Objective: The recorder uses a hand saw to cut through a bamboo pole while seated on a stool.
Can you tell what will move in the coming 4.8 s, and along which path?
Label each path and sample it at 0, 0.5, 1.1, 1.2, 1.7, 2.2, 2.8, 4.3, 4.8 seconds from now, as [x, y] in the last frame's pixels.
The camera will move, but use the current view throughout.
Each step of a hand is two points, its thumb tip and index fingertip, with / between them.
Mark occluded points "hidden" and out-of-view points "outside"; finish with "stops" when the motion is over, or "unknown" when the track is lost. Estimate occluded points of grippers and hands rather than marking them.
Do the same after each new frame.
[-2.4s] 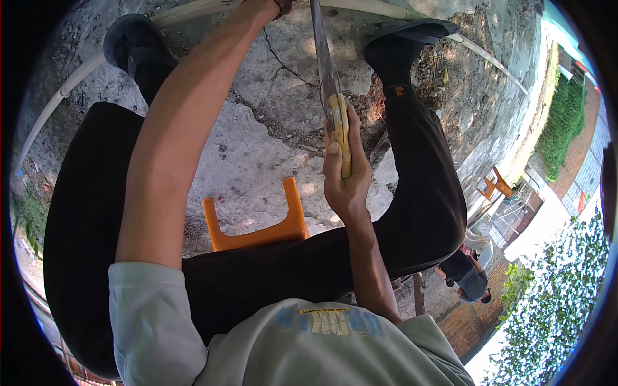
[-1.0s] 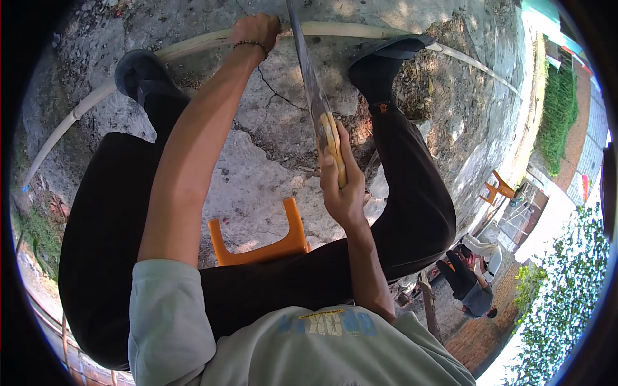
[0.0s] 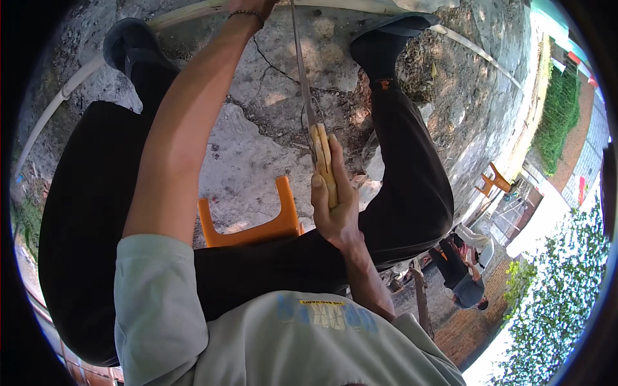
hand saw with yellow wooden handle: [309, 108] [335, 104] [324, 114] [324, 114] [331, 122] [311, 95] [287, 93] [206, 127] [203, 141]
long bamboo pole: [319, 2] outside outside [307, 1] [309, 2] [312, 1] [316, 0] [262, 7] [274, 4]
left hand: [257, 6]/[254, 11] [242, 17]/outside [238, 27]/outside [238, 20]/outside [242, 12]/[235, 8] [246, 14]/outside [229, 23]/outside [158, 35]/[148, 24] [155, 39]/[150, 30]
right hand: [320, 174]/[339, 137] [350, 171]/[349, 170] [331, 182]/[325, 184] [331, 184]/[326, 187] [346, 191]/[338, 190] [318, 149]/[322, 168] [289, 143]/[300, 155] [227, 194]/[242, 190] [222, 202]/[238, 188]

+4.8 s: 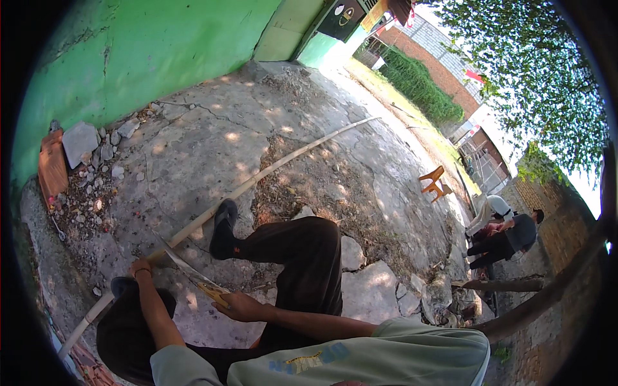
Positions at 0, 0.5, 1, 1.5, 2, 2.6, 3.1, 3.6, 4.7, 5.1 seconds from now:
hand saw with yellow wooden handle: [193, 274] [187, 261] [195, 253] [190, 250] [177, 244] [181, 247] [190, 251] [174, 239] [174, 243] [182, 244]
long bamboo pole: [198, 222] [181, 220] [176, 222] [176, 223] [178, 221] [178, 225] [179, 224] [181, 221] stops
left hand: [147, 261]/[141, 256] [143, 262]/[137, 257] [155, 261]/[142, 253] [157, 254]/[147, 246] [161, 248]/[154, 247] [157, 246]/[155, 246] stops
right hand: [215, 302]/[224, 300] [212, 291]/[219, 290] [222, 269]/[223, 263] [215, 268]/[210, 251] [198, 263]/[194, 245] [202, 263]/[200, 248] [211, 264]/[212, 256] [197, 253]/[197, 245] [204, 260]/[205, 251] [204, 259]/[203, 250]

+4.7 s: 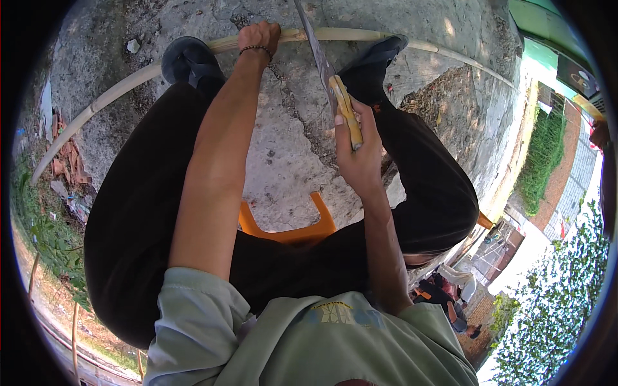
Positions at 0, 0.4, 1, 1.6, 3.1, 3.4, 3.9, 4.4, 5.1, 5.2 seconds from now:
hand saw with yellow wooden handle: [325, 72] [334, 83] [323, 80] [346, 125] [325, 78] [336, 91] [353, 125] [329, 95] [340, 108] [343, 135]
left hand: [275, 36]/[269, 30] [271, 36]/[269, 33] [272, 36]/[267, 32] [269, 37]/[263, 32] [270, 39]/[263, 29] [273, 39]/[267, 30] [263, 31]/[261, 28] [260, 34]/[261, 25] [261, 36]/[260, 36] [259, 32]/[258, 35]
right hand: [354, 141]/[359, 125] [351, 135]/[356, 119] [341, 150]/[350, 128] [362, 174]/[366, 155] [342, 139]/[347, 126] [351, 147]/[356, 130] [372, 174]/[373, 158] [349, 155]/[356, 135] [351, 162]/[357, 143] [358, 189]/[366, 169]

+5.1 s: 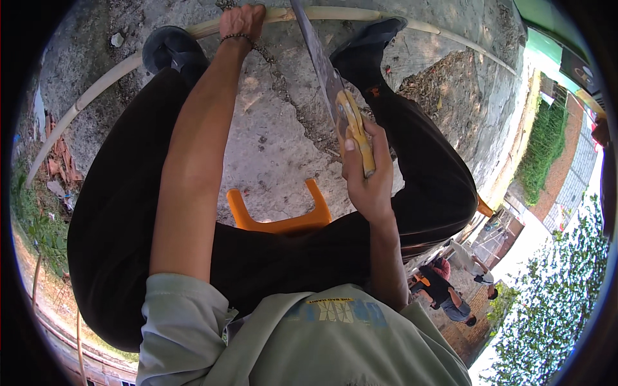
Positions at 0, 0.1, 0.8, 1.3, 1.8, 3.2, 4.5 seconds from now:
hand saw with yellow wooden handle: [333, 87] [337, 116] [467, 119] [473, 98] [468, 106] [490, 107] [475, 93]
long bamboo pole: [319, 13] [312, 11] [318, 7] [305, 10] [300, 9] [303, 9] [302, 1]
left hand: [250, 16]/[250, 16] [249, 11]/[247, 15] [254, 16]/[255, 0] [251, 18]/[245, 6] [252, 16]/[240, 11] [255, 15]/[255, 1] [267, 10]/[245, 4]
right hand: [346, 146]/[354, 126] [355, 176]/[363, 154] [496, 240]/[499, 191] [529, 208]/[524, 167] [515, 192]/[517, 169] [531, 202]/[531, 170] [514, 176]/[513, 157]

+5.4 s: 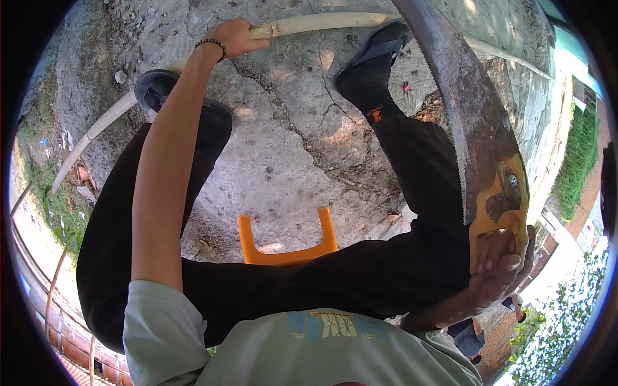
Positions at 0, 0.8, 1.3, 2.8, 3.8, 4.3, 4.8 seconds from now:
hand saw with yellow wooden handle: [478, 125] [320, 98] [303, 87] [297, 101] [285, 93] [286, 91] [290, 96]
long bamboo pole: [304, 23] [318, 25] [312, 23] [309, 27] [302, 25] [306, 23] [310, 26]
left hand: [260, 42]/[246, 36] [270, 41]/[258, 27] [270, 31]/[254, 32] [259, 43]/[249, 35] stops
right hand: [515, 254]/[505, 220] [336, 168]/[335, 184] [331, 141]/[326, 170] [312, 155]/[315, 184] [296, 146]/[301, 168] [302, 144]/[302, 168] [296, 149]/[302, 174]

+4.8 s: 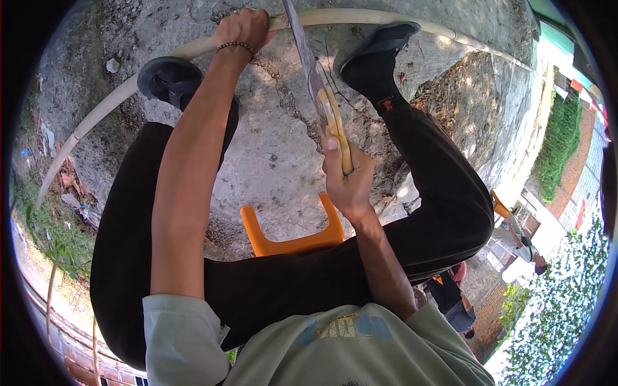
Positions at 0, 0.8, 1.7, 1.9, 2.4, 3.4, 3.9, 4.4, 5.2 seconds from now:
hand saw with yellow wooden handle: [317, 85] [318, 100] [324, 83] [318, 54] [317, 99] [311, 93] [305, 61] [316, 85] [314, 78]
long bamboo pole: [319, 16] [313, 16] [317, 16] [326, 16] [315, 18] [310, 17] [312, 15] [308, 17] [303, 17]
right hand: [325, 137]/[327, 160] [329, 151]/[326, 169] [344, 136]/[335, 154] [335, 116]/[331, 135] [324, 148]/[326, 166] [318, 148]/[319, 157] [317, 123]/[313, 130] [330, 140]/[324, 155] [330, 140]/[329, 154]

